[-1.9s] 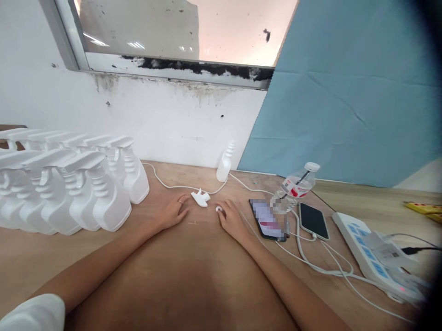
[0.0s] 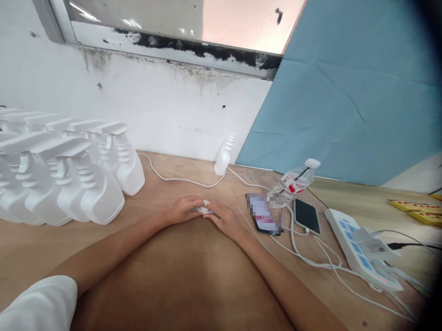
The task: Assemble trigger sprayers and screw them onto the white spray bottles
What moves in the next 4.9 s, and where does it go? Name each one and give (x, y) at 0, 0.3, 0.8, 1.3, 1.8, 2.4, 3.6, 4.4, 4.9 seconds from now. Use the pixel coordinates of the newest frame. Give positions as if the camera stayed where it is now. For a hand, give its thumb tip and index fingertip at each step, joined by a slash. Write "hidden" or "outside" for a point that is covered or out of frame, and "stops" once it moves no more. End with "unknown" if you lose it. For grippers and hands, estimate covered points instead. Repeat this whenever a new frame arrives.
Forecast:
white trigger sprayer head: (204, 208) (204, 209) (204, 209) (205, 209) (204, 209) (206, 210) (206, 213) (205, 211) (217, 218)
thin translucent dip tube: (251, 228) (248, 235) (243, 248) (238, 260) (242, 256) (241, 237) (243, 185) (243, 187) (246, 192)
left hand: (205, 213)/(207, 207) (204, 214)/(205, 207) (203, 214)/(207, 205) (201, 214)/(206, 206) (202, 214)/(207, 202) (203, 216)/(209, 205) (205, 219)/(211, 202) (208, 218)/(208, 196) (223, 174)/(221, 164)
right hand: (206, 215)/(202, 207) (218, 204)/(217, 193) (224, 208)/(219, 201) (218, 212)/(212, 203) (222, 213)/(214, 199) (224, 200)/(220, 192) (213, 207)/(210, 208) (214, 206)/(212, 211) (222, 206)/(232, 216)

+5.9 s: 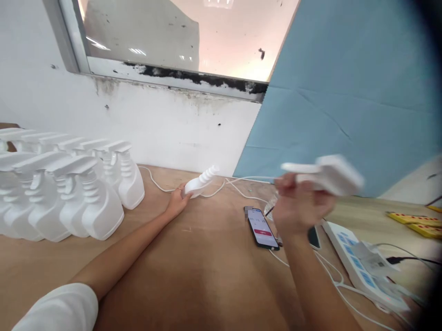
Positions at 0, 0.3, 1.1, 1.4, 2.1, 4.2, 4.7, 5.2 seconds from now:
white trigger sprayer head: (330, 175) (399, 181) (221, 177) (218, 178) (219, 180) (141, 174) (123, 173) (105, 172)
white spray bottle body: (199, 183) (197, 187) (208, 214) (205, 215) (204, 220) (142, 216) (129, 215) (119, 215)
thin translucent dip tube: (253, 177) (276, 174) hidden hidden hidden hidden hidden hidden
left hand: (192, 193)/(191, 183) (187, 196)/(187, 186) (207, 201)/(208, 180) (216, 177)/(218, 172) (215, 177)/(217, 174) unknown
right hand: (299, 185)/(303, 180) (389, 179)/(347, 189) (218, 190)/(214, 187) (221, 189)/(213, 186) (210, 190)/(215, 184) (133, 193)/(144, 183) unknown

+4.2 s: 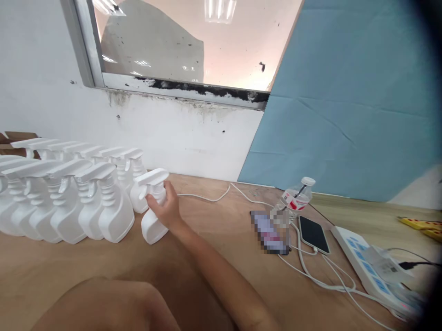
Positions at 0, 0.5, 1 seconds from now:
white trigger sprayer head: (153, 179) (136, 179) (120, 178)
white spray bottle body: (156, 219) (142, 219) (131, 218)

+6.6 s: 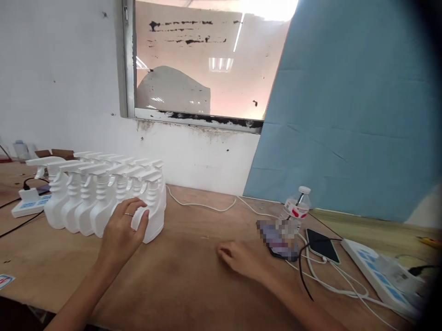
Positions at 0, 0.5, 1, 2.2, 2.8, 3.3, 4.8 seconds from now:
white trigger sprayer head: (151, 176) (154, 176) (208, 185) (257, 224) (256, 215) (292, 260) hidden
white spray bottle body: (153, 217) (155, 216) (206, 222) (209, 229) (208, 225) (207, 225) (209, 187)
left hand: (147, 211)/(146, 205) (152, 221)/(143, 217) (199, 237)/(198, 221) (191, 214)/(196, 223) (193, 214)/(201, 221) (190, 214)/(198, 220) (211, 199)/(208, 199)
right hand: (222, 250)/(221, 258) (206, 253)/(205, 257) (216, 236)/(217, 222) (241, 218)/(239, 218) (252, 220)/(251, 211) (282, 217)/(279, 221) unknown

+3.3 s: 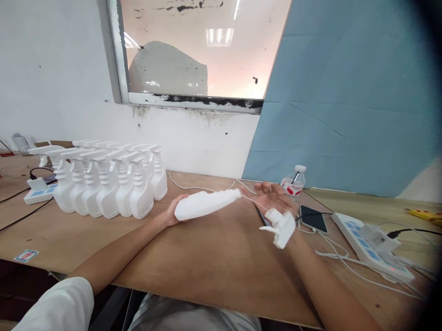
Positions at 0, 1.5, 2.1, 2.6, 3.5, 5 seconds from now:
white trigger sprayer head: (280, 227) hidden (242, 213) (231, 204) (215, 207) (204, 199)
white spray bottle body: (205, 204) (208, 171) (226, 168) stops
thin translucent dip tube: (251, 196) hidden (260, 189) (268, 197) hidden (249, 228)
left hand: (189, 195)/(198, 200) (210, 182)/(207, 182) (226, 181)/(222, 179) (220, 191)/(219, 192) (218, 203)/(217, 206) (206, 192)/(206, 196)

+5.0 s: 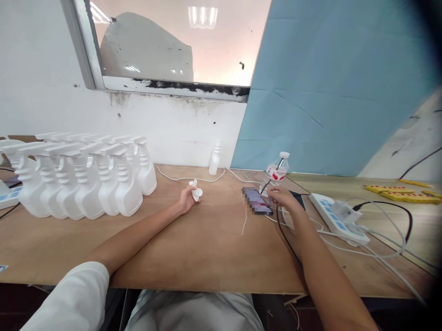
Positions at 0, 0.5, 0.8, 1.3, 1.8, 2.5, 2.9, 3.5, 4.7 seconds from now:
white trigger sprayer head: (195, 190) (196, 193) (198, 195) (202, 196) (198, 195) (197, 194) (199, 195) (202, 197) hidden
slim metal hand tool: hidden (235, 196) (225, 205) (222, 213) (220, 215) (220, 219) (225, 215) (223, 216) (236, 201)
left hand: (197, 183)/(198, 188) (203, 190)/(199, 192) (206, 191)/(201, 193) (209, 195)/(202, 194) (205, 192)/(200, 194) (203, 187)/(201, 195) (206, 191)/(201, 193) (210, 194)/(204, 195) unknown

